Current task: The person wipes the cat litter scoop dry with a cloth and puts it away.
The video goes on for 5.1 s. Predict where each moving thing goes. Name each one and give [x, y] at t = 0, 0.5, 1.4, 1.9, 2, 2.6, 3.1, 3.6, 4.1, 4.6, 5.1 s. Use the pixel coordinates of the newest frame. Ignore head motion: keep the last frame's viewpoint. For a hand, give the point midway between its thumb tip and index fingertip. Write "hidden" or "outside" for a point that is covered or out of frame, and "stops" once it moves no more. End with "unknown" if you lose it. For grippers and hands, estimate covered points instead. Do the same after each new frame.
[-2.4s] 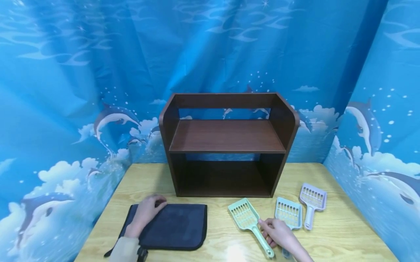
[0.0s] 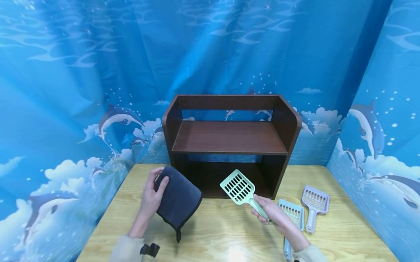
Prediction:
dark navy cloth: [177, 198] [183, 190] [196, 186] [198, 186] [198, 185] [189, 178] [189, 186] [190, 189] [197, 190] [201, 199] [206, 205]
green litter scoop: [243, 194] [234, 195] [233, 196] [234, 197] [235, 196] [237, 194] [231, 200] [236, 194] [235, 194] [236, 195] [232, 194]
left hand: [167, 173] [199, 171] [232, 187] [234, 190] [234, 192] [221, 191] [223, 177] [221, 186] [229, 188] [216, 174] [214, 170]
right hand: [250, 201] [239, 201] [235, 199] [236, 199] [237, 198] [242, 196] [237, 201] stops

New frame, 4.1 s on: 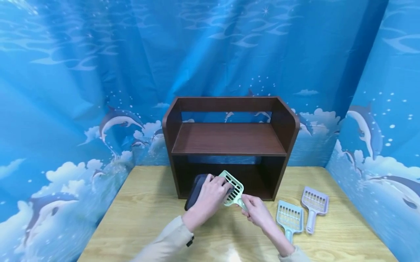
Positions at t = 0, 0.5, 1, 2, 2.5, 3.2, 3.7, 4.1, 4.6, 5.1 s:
dark navy cloth: [197, 191] [201, 200] [206, 206] [199, 201] [222, 194] [199, 198] [223, 191] [199, 199] [209, 205] [217, 203]
green litter scoop: [235, 195] [235, 196] [231, 195] [227, 202] [221, 213] [228, 208] [221, 210] [229, 206] [232, 201] [241, 185]
left hand: [229, 189] [216, 175] [214, 171] [215, 172] [234, 192] [220, 183] [234, 190] [221, 179] [213, 173] [210, 176]
right hand: [238, 200] [241, 201] [238, 201] [235, 206] [232, 213] [237, 208] [235, 211] [238, 205] [241, 204] [247, 192]

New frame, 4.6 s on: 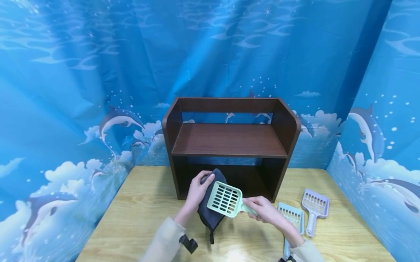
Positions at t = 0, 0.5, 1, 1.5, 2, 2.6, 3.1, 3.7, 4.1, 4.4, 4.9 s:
dark navy cloth: [209, 206] [217, 204] [222, 202] [223, 204] [228, 208] [213, 207] [211, 209] [210, 210] [211, 209] [207, 212] [205, 214]
green litter scoop: [232, 202] [241, 187] [236, 191] [236, 191] [238, 188] [233, 200] [230, 206] [230, 201] [234, 196] [237, 189] [235, 173]
left hand: [214, 174] [210, 177] [211, 178] [212, 178] [218, 185] [212, 178] [216, 178] [210, 180] [208, 182] [207, 186] [205, 188]
right hand: [241, 205] [247, 194] [239, 201] [240, 202] [240, 198] [238, 211] [239, 214] [238, 207] [241, 203] [245, 197] [243, 181]

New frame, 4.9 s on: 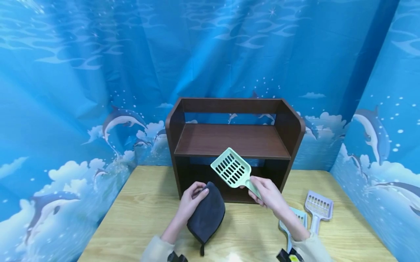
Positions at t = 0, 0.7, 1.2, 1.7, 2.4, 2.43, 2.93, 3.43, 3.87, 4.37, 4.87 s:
dark navy cloth: [207, 215] [201, 216] [200, 216] [199, 216] [204, 214] [204, 214] [208, 214] [209, 217] stops
green litter scoop: [238, 174] [223, 137] [207, 132] [201, 133] stops
right hand: [246, 182] [225, 146] [207, 141] [200, 138] [223, 132] [225, 132] [256, 157] [282, 184] [297, 212] [299, 241] [297, 239]

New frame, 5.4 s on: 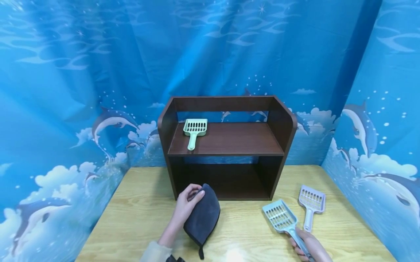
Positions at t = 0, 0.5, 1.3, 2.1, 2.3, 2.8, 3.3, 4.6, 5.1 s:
dark navy cloth: [203, 215] [201, 214] [196, 198] [201, 184] [198, 184] [202, 182] [200, 179] [196, 184] [201, 183]
light blue litter scoop: [285, 223] [270, 212] [239, 200] [234, 198] [233, 196] [236, 195] [236, 193] [232, 192] [233, 188]
left hand: [203, 191] [201, 190] [204, 175] [232, 189] [229, 184] [234, 191] [227, 200] [228, 178] [233, 181]
right hand: [291, 233] [274, 219] [243, 206] [234, 200] [235, 201] [237, 199] [240, 196] [233, 197] [234, 195]

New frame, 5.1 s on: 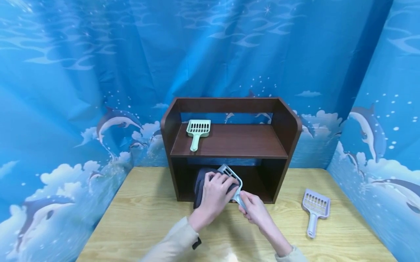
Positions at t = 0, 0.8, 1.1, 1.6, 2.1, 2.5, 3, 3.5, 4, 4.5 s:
dark navy cloth: [203, 185] [188, 193] [189, 192] [186, 196] [208, 207] [208, 207] [209, 206] [205, 205] [201, 199] [205, 197]
light blue litter scoop: [235, 191] [237, 192] [231, 196] [238, 193] [236, 192] [228, 198] [237, 190] [229, 200] [225, 212] [223, 213]
left hand: [235, 183] [219, 181] [221, 176] [218, 183] [211, 177] [214, 171] [210, 175] [214, 171] [230, 190] [231, 192]
right hand: [236, 197] [241, 198] [237, 201] [243, 199] [241, 199] [236, 204] [243, 198] [238, 207] [235, 212] [234, 213]

